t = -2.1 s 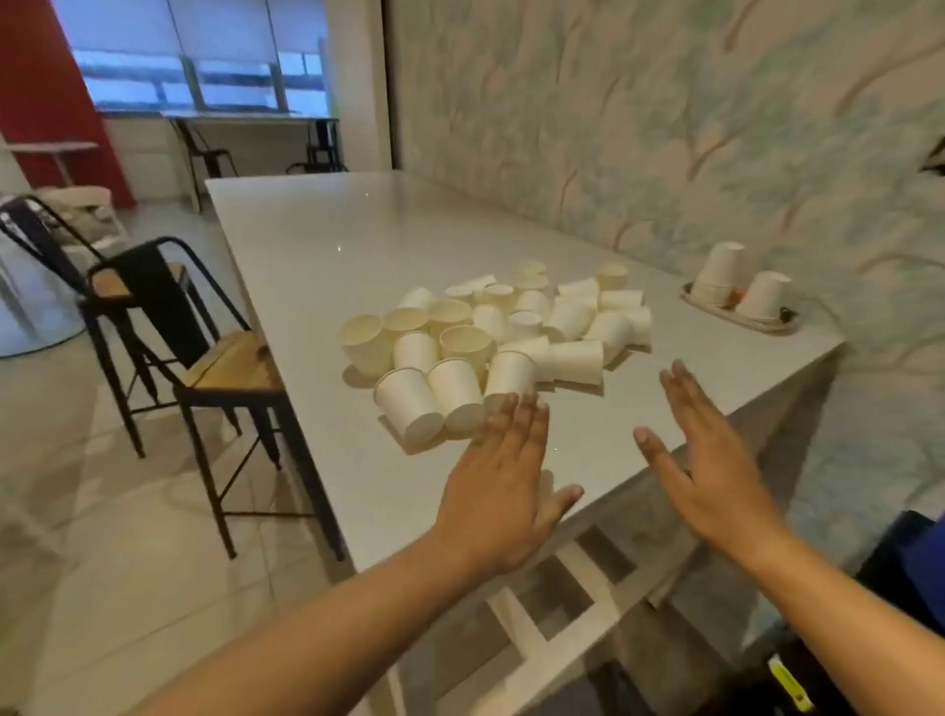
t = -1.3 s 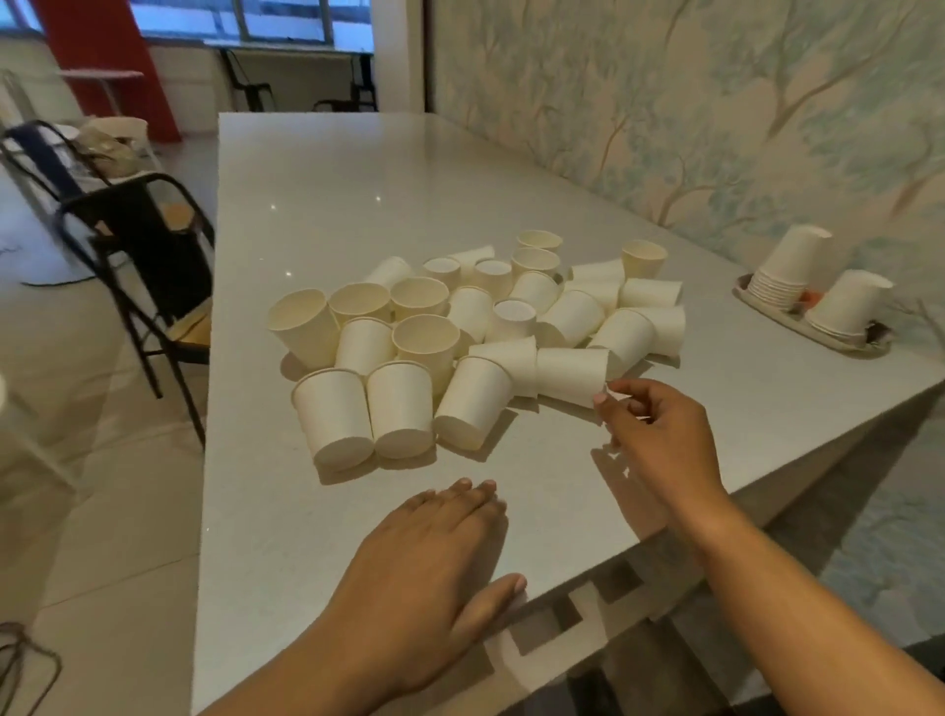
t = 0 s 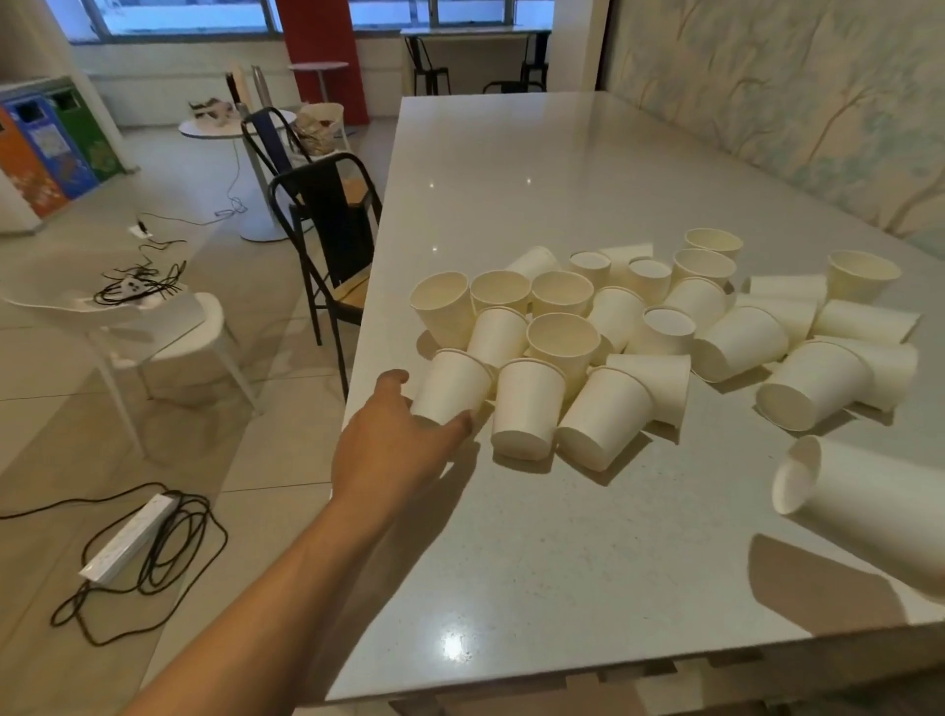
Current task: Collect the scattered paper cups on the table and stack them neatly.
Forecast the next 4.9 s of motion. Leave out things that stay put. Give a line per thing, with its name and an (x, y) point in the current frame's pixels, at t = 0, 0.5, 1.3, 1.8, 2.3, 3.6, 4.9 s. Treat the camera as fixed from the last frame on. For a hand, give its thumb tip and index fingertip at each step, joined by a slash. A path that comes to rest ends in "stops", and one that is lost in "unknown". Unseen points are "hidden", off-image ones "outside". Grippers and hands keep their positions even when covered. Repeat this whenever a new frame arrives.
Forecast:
white paper cup: hidden hidden (577, 533) (555, 533) (557, 521) hidden hidden
white paper cup: hidden hidden (505, 542) (488, 544) (490, 534) (419, 541) (600, 473)
white paper cup: (604, 418) (604, 418) (604, 418) (602, 418) (601, 431) (483, 509) hidden
white paper cup: (527, 409) (527, 409) (527, 409) (527, 409) (527, 409) (510, 408) (682, 462)

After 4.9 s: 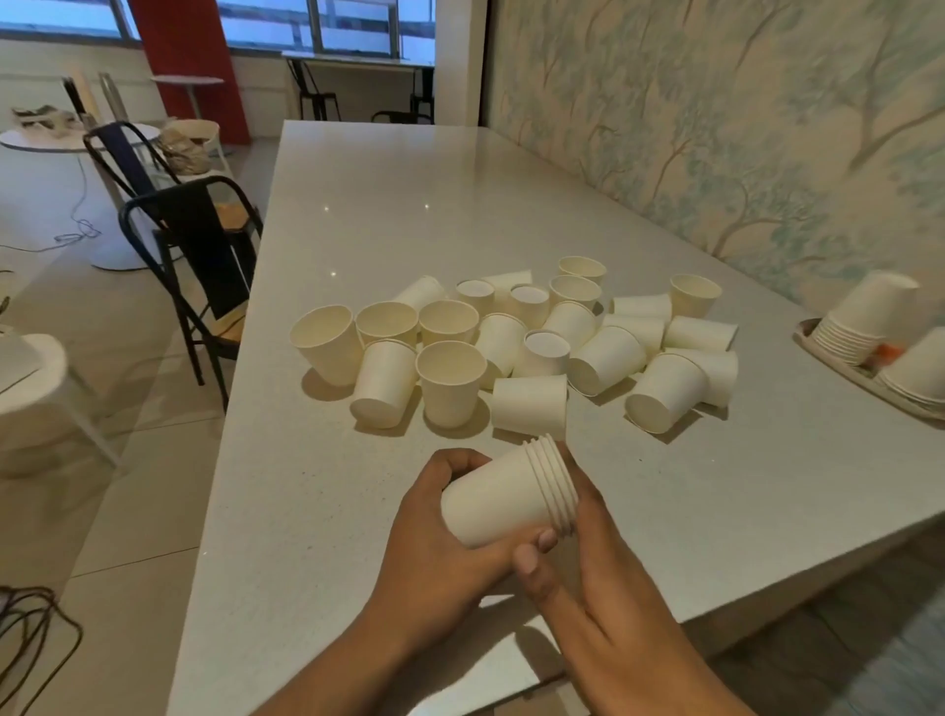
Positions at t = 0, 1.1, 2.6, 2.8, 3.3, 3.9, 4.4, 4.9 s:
white paper cup: (492, 499) (475, 481) (477, 483) (475, 482) (467, 477) (466, 467) stops
white paper cup: (530, 404) (606, 429) (552, 457) (551, 458) hidden hidden hidden hidden
white paper cup: (666, 391) (666, 391) (660, 400) (632, 403) (565, 415) (540, 432) (533, 434) hidden
white paper cup: (715, 375) (715, 375) (715, 375) (715, 375) (715, 375) (699, 376) (711, 385) (591, 399)
left hand: (562, 561)/(507, 481) (541, 524)/(480, 456) (535, 535)/(494, 450) (541, 540)/(502, 458) (531, 517)/(486, 447) (519, 506)/(482, 431) (522, 513)/(475, 427) (528, 501)/(478, 431)
right hand: (522, 554)/(554, 435) (682, 443)/(657, 425) (640, 411)/(688, 356) (624, 429)/(656, 355) (552, 462)/(598, 357) (717, 365)/(745, 350) (735, 392)/(725, 391) (641, 398)/(606, 404)

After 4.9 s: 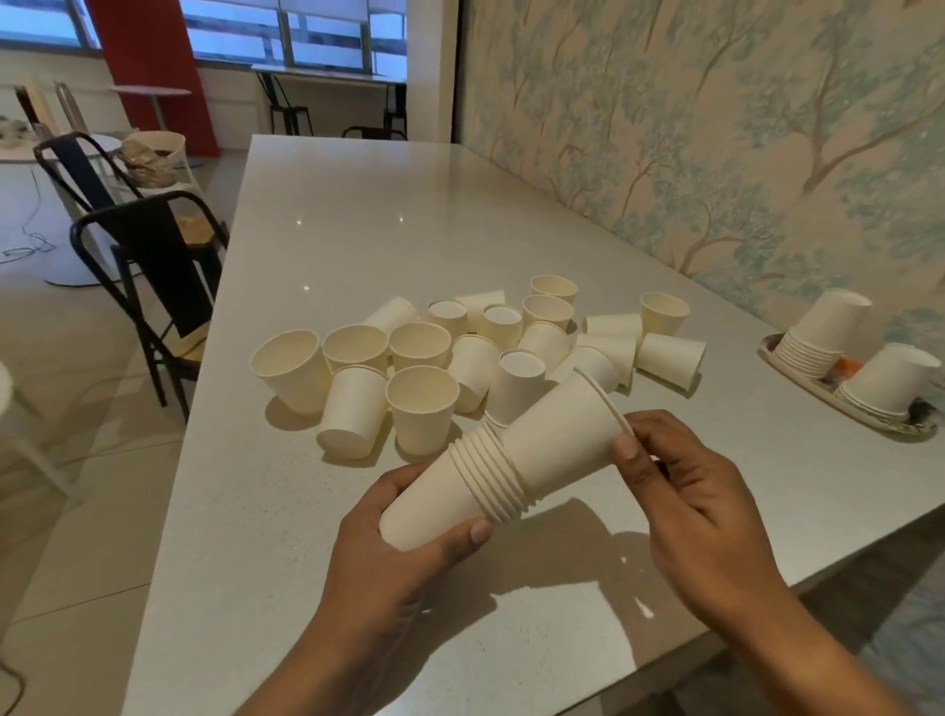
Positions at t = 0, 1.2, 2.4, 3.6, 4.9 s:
white paper cup: (433, 505) (427, 501) (423, 502) (421, 504) (414, 499)
white paper cup: (565, 433) (517, 444) hidden hidden hidden
white paper cup: (670, 360) (672, 359) (509, 447) (522, 448) hidden
white paper cup: (422, 407) (422, 407) (422, 407) (580, 360) (515, 433)
white paper cup: (588, 369) (588, 369) (588, 369) hidden (590, 390)
left hand: (503, 542)/(451, 466) (483, 550)/(449, 464) (500, 544)/(450, 467) (493, 555)/(451, 472) (477, 539)/(434, 459)
right hand: (615, 431)/(581, 438) (696, 364)/(703, 368) (538, 460)/(506, 437) (647, 372)/(640, 355) (572, 404)/(608, 361)

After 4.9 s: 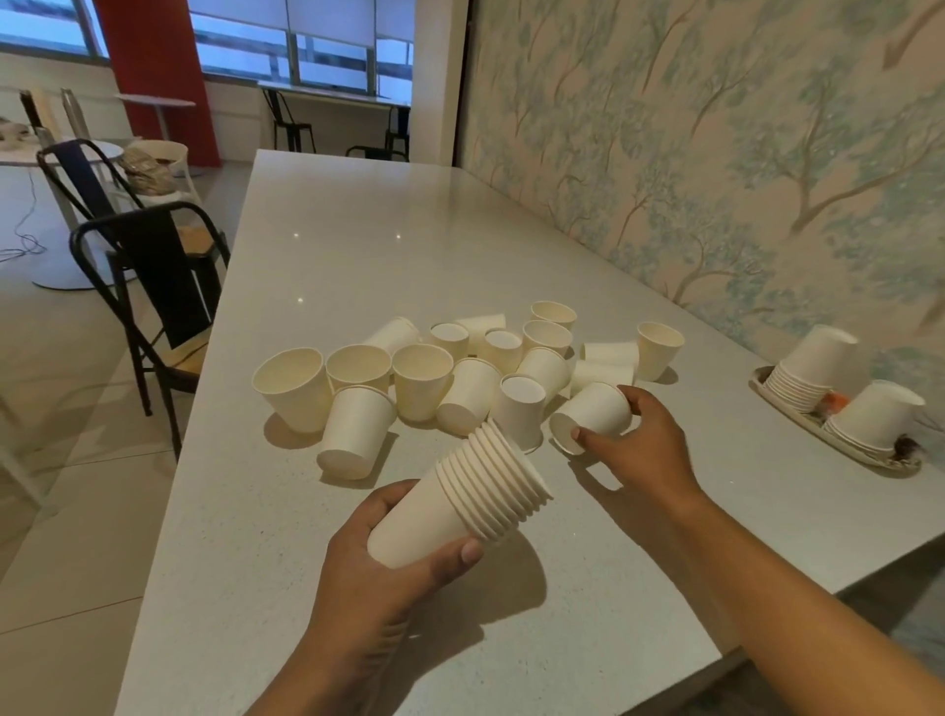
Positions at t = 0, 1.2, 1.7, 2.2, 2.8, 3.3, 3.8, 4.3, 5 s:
white paper cup: (419, 526) (382, 526) (390, 533) (395, 535) (394, 534) (300, 614) (105, 701) (114, 705) (234, 643)
white paper cup: (591, 418) (488, 458) (499, 467) hidden hidden hidden hidden hidden hidden
white paper cup: (517, 410) (517, 410) (525, 408) (537, 437) (569, 457) (452, 520) (287, 540) (295, 546) hidden
white paper cup: (356, 433) (356, 433) (356, 433) (356, 433) (356, 433) (356, 433) (353, 431) (363, 443) (408, 475)
left hand: (483, 568)/(439, 485) (458, 565)/(401, 489) (463, 570)/(406, 489) (469, 580)/(409, 491) (467, 571)/(409, 491) (389, 680)/(326, 551) outside/(152, 623) outside/(152, 624) (333, 701)/(266, 583)
right hand: (572, 431)/(607, 389) (518, 412)/(556, 380) (501, 423)/(531, 391) (510, 464)/(537, 413) (558, 440)/(540, 400) (476, 379)/(417, 382) (314, 474)/(374, 386) (346, 478)/(383, 406) (401, 613)/(452, 436)

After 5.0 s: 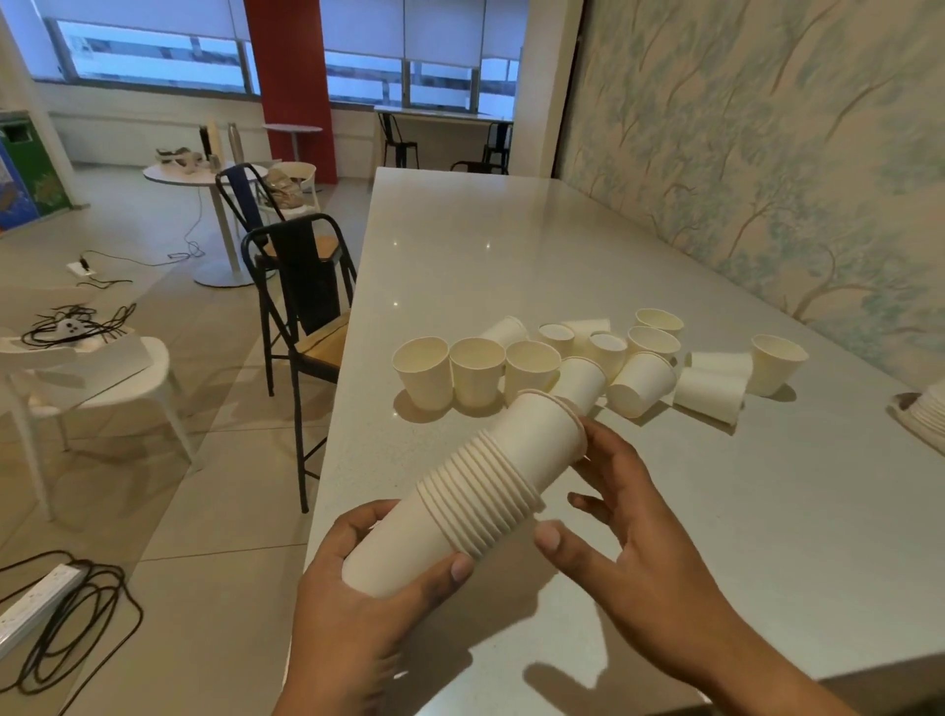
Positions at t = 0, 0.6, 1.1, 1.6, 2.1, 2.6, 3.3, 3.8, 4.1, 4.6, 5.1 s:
white paper cup: (399, 551) (544, 490) (532, 505) (540, 502) (557, 489) (638, 439) (609, 462) (608, 457) (612, 457) (602, 457) (611, 455)
white paper cup: (537, 438) (671, 426) (652, 445) hidden hidden hidden hidden hidden hidden hidden hidden
white paper cup: (710, 394) (710, 394) (703, 391) (706, 429) (703, 450) (751, 408) (686, 425) hidden hidden hidden hidden
white paper cup: (721, 363) (721, 363) (721, 363) (721, 363) (721, 363) (721, 363) (747, 363) (721, 402) (724, 417) (707, 412) hidden
white paper cup: (774, 365) (774, 365) (774, 365) (774, 365) (774, 365) (774, 365) (774, 365) (774, 365) (774, 365) (756, 357) (737, 391)
left hand: (475, 606)/(417, 513) (622, 537)/(559, 467) (604, 566)/(542, 474) (614, 558)/(553, 477) (617, 540)/(572, 465) (706, 484)/(643, 419) (682, 512)/(609, 443) (674, 499)/(613, 437) stops
right hand: (539, 538)/(576, 409) (771, 383)/(727, 375) (724, 399)/(723, 401) (765, 439)/(747, 438) (748, 438)/(711, 397) (848, 338)/(774, 341) (768, 370)/(766, 369) (742, 430)/(731, 447) (794, 380)/(746, 395) (760, 358)/(768, 365) (771, 409)/(735, 394)

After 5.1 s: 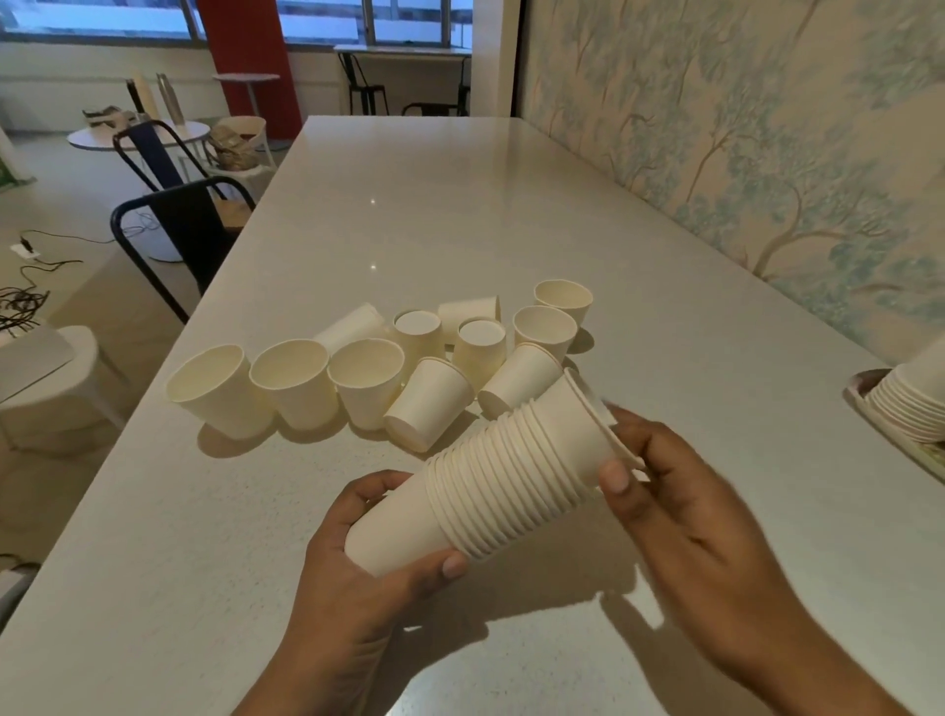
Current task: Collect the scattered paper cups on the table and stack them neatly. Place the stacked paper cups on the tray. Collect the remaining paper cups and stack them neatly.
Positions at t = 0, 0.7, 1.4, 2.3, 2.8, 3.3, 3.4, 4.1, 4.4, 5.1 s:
white paper cup: (399, 528) (660, 520) outside outside outside hidden hidden hidden hidden hidden
white paper cup: (580, 428) (891, 401) hidden hidden hidden hidden hidden hidden hidden hidden
white paper cup: (220, 391) (220, 391) (220, 391) (220, 391) (220, 391) (220, 391) (220, 391) (221, 392) (199, 398) (153, 497)
white paper cup: (295, 384) (295, 384) (295, 384) (295, 384) (295, 384) (295, 384) (295, 384) (295, 384) (286, 385) (194, 420)
left hand: (468, 603)/(423, 497) (632, 547)/(630, 458) (725, 583)/(711, 541) (702, 579)/(694, 552) (702, 582)/(695, 557) (548, 557)/(548, 519) (432, 526)/(431, 483) (259, 414)/(163, 335) (225, 415)/(165, 364) (198, 520)/(126, 428)
right hand: (605, 470)/(576, 434) (599, 644)/(820, 365) outside outside outside (914, 331)/(914, 329) (699, 362)/(702, 355) (248, 412)/(255, 357) (261, 393)/(260, 384) (207, 416)/(162, 420)

